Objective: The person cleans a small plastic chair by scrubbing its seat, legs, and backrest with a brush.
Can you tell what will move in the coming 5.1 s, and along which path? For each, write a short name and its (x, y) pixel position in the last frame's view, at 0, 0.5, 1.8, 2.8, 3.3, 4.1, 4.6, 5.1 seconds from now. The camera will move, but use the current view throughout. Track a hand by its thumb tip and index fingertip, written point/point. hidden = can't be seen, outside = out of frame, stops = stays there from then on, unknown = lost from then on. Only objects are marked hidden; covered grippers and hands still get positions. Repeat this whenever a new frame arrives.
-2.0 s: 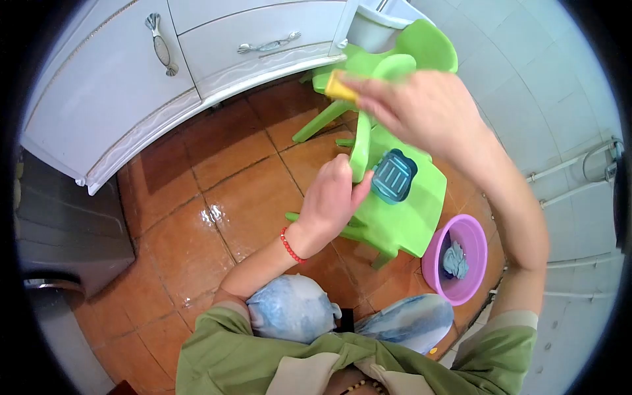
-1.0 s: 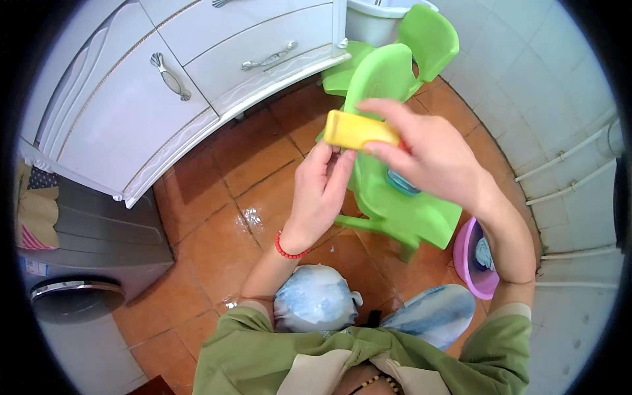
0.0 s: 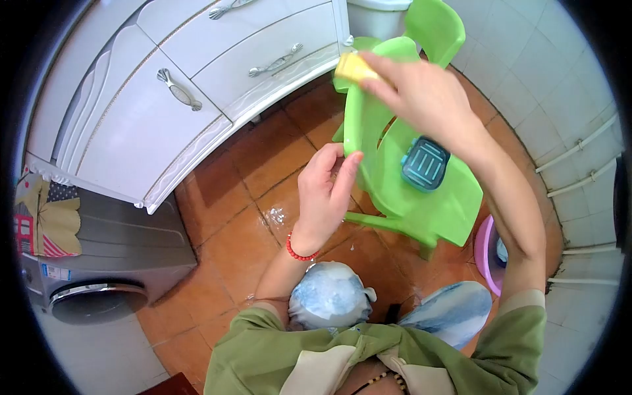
yellow scrub brush: (358, 70) (417, 35) (423, 62) (411, 58) (386, 66) (417, 151) (401, 131) (366, 148)
small green plastic chair: (398, 158) (420, 151) (436, 139) (427, 152) (432, 147) (423, 158) (423, 199) (430, 193)
left hand: (355, 158)/(351, 155) (364, 152)/(349, 147) (364, 115)/(357, 86) (362, 113)/(348, 88) (363, 111)/(351, 87) (368, 125)/(355, 87) (360, 121)/(355, 100) (356, 114)/(360, 99)
right hand: (368, 85)/(368, 58) (414, 41)/(418, 36) (421, 72)/(429, 64) (403, 72)/(409, 60) (386, 82)/(395, 62) (425, 163)/(423, 151) (414, 155)/(416, 126) (390, 163)/(392, 144)

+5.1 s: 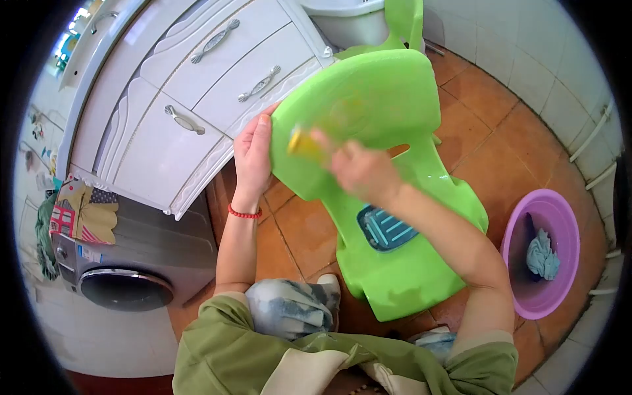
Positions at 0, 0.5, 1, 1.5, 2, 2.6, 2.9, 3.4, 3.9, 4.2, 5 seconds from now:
yellow scrub brush: (309, 146) (306, 173) (361, 99) (360, 71) (298, 122) (393, 61) (409, 131) (395, 104) (439, 70) (424, 44) (438, 59)
small green plastic chair: (380, 183) (374, 178) (370, 176) (379, 173) (385, 167) (388, 166) (392, 166) (383, 155) (372, 159) (376, 154) (375, 159)
left hand: (265, 116)/(284, 103) (256, 110)/(283, 102) (254, 109)/(284, 102) (260, 110)/(284, 102) (264, 115)/(281, 105) (276, 116)/(284, 100) (307, 89)/(303, 77) (314, 69)/(303, 67) (319, 76)/(300, 65) (325, 72)/(305, 61) (323, 77)/(306, 64)
right hand: (339, 158)/(338, 138) (335, 174)/(319, 148) (361, 127)/(355, 100) (356, 105)/(365, 69) (315, 142)/(316, 104) (392, 86)/(406, 50) (420, 144)/(417, 116) (411, 119)/(403, 88) (449, 88)/(444, 68) (443, 52)/(432, 49) (450, 74)/(441, 57)

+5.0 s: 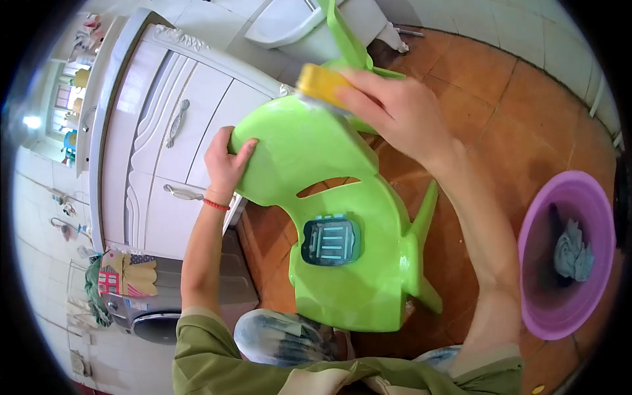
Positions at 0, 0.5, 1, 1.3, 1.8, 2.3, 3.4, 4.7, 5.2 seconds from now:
yellow scrub brush: (326, 87) (316, 85) (383, 153) (356, 125) (389, 169) (378, 154) (366, 138) (387, 183) (411, 211)
right hand: (342, 102)/(338, 77) (333, 98)/(327, 72) (389, 159)/(379, 132) (366, 138)/(365, 119) (389, 174)/(389, 156) (386, 161)/(390, 144) (374, 152)/(383, 136) (394, 188)/(400, 175) (415, 210)/(427, 202)

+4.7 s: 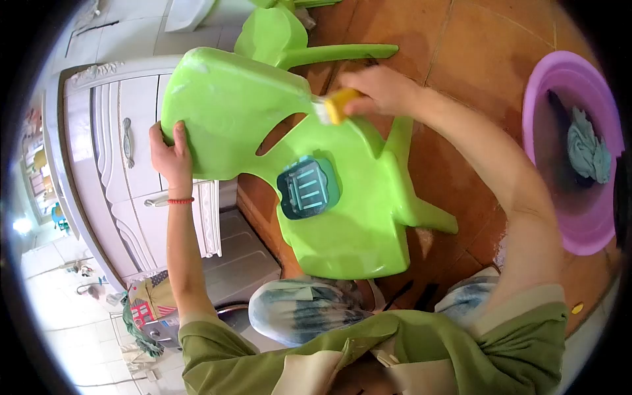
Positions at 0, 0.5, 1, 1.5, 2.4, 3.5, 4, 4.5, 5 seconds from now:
yellow scrub brush: (338, 106) (380, 128) (381, 120) (370, 138) (354, 127) (372, 133) (362, 88) (348, 111) (368, 121)
right hand: (344, 108)/(353, 93) (382, 126)/(398, 112) (383, 119)/(391, 100) (369, 137)/(378, 114) (363, 128)/(371, 104) (377, 134)/(382, 113) (381, 98)/(388, 90) (355, 102)/(380, 95) (363, 93)/(369, 95)

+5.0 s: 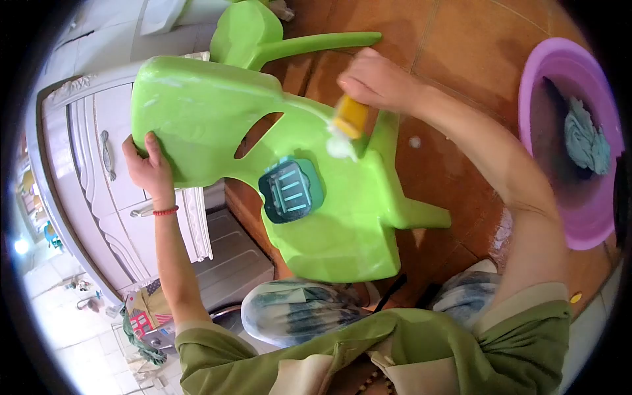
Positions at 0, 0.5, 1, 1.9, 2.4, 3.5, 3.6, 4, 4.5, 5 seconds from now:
yellow scrub brush: (350, 116) (356, 132) (369, 120) (355, 134) (365, 124) (363, 71) (363, 81) (300, 130) (227, 114) (254, 122)
small green plastic chair: (280, 149) (281, 150) (281, 150) (280, 150) (280, 149) (280, 150) (278, 148) (260, 163) (235, 176) (225, 190)
left hand: (148, 130)/(139, 134) (147, 132)/(138, 135) (147, 132)/(138, 133) (149, 131)/(141, 134) (148, 130)/(139, 133) (151, 129)/(141, 131) (153, 129)/(139, 131) (155, 132)/(141, 135) (153, 163)/(152, 153) (168, 180)/(171, 162)
right hand: (342, 86)/(349, 87) (342, 105)/(350, 103) (364, 92)/(369, 92) (344, 106)/(353, 105) (363, 94)/(370, 95) (365, 74)/(378, 77) (369, 104)/(370, 74) (324, 135)/(283, 127) (261, 108)/(213, 124) (283, 120)/(239, 133)

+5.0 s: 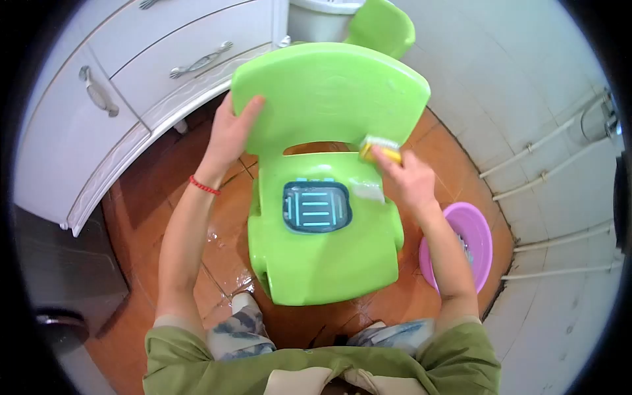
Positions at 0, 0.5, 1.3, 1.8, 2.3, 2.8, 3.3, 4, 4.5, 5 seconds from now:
yellow scrub brush: (381, 151) (258, 129) (338, 68) (313, 61) (323, 91) (285, 105) (282, 101) (372, 107) (323, 134) (295, 156)
small green plastic chair: (322, 168) (304, 162) (306, 158) (299, 160) (324, 158) (333, 151) (338, 151) (317, 166) (334, 159) (333, 155)
left hand: (259, 95)/(263, 87) (217, 93)/(259, 106) (239, 99)/(280, 109) (243, 103)/(281, 106) (264, 115)/(286, 116) (265, 115)/(280, 111) (262, 117)/(283, 113) (263, 118)/(282, 119) (250, 123)/(270, 110) (249, 127)/(269, 122)
right hand: (391, 164)/(376, 148) (272, 149)/(275, 111) (317, 90)/(351, 58) (296, 87)/(331, 50) (316, 111)/(348, 80) (280, 131)/(301, 92) (284, 121)/(311, 83) (345, 118)/(378, 111) (307, 148)/(339, 138) (283, 167)/(317, 154)

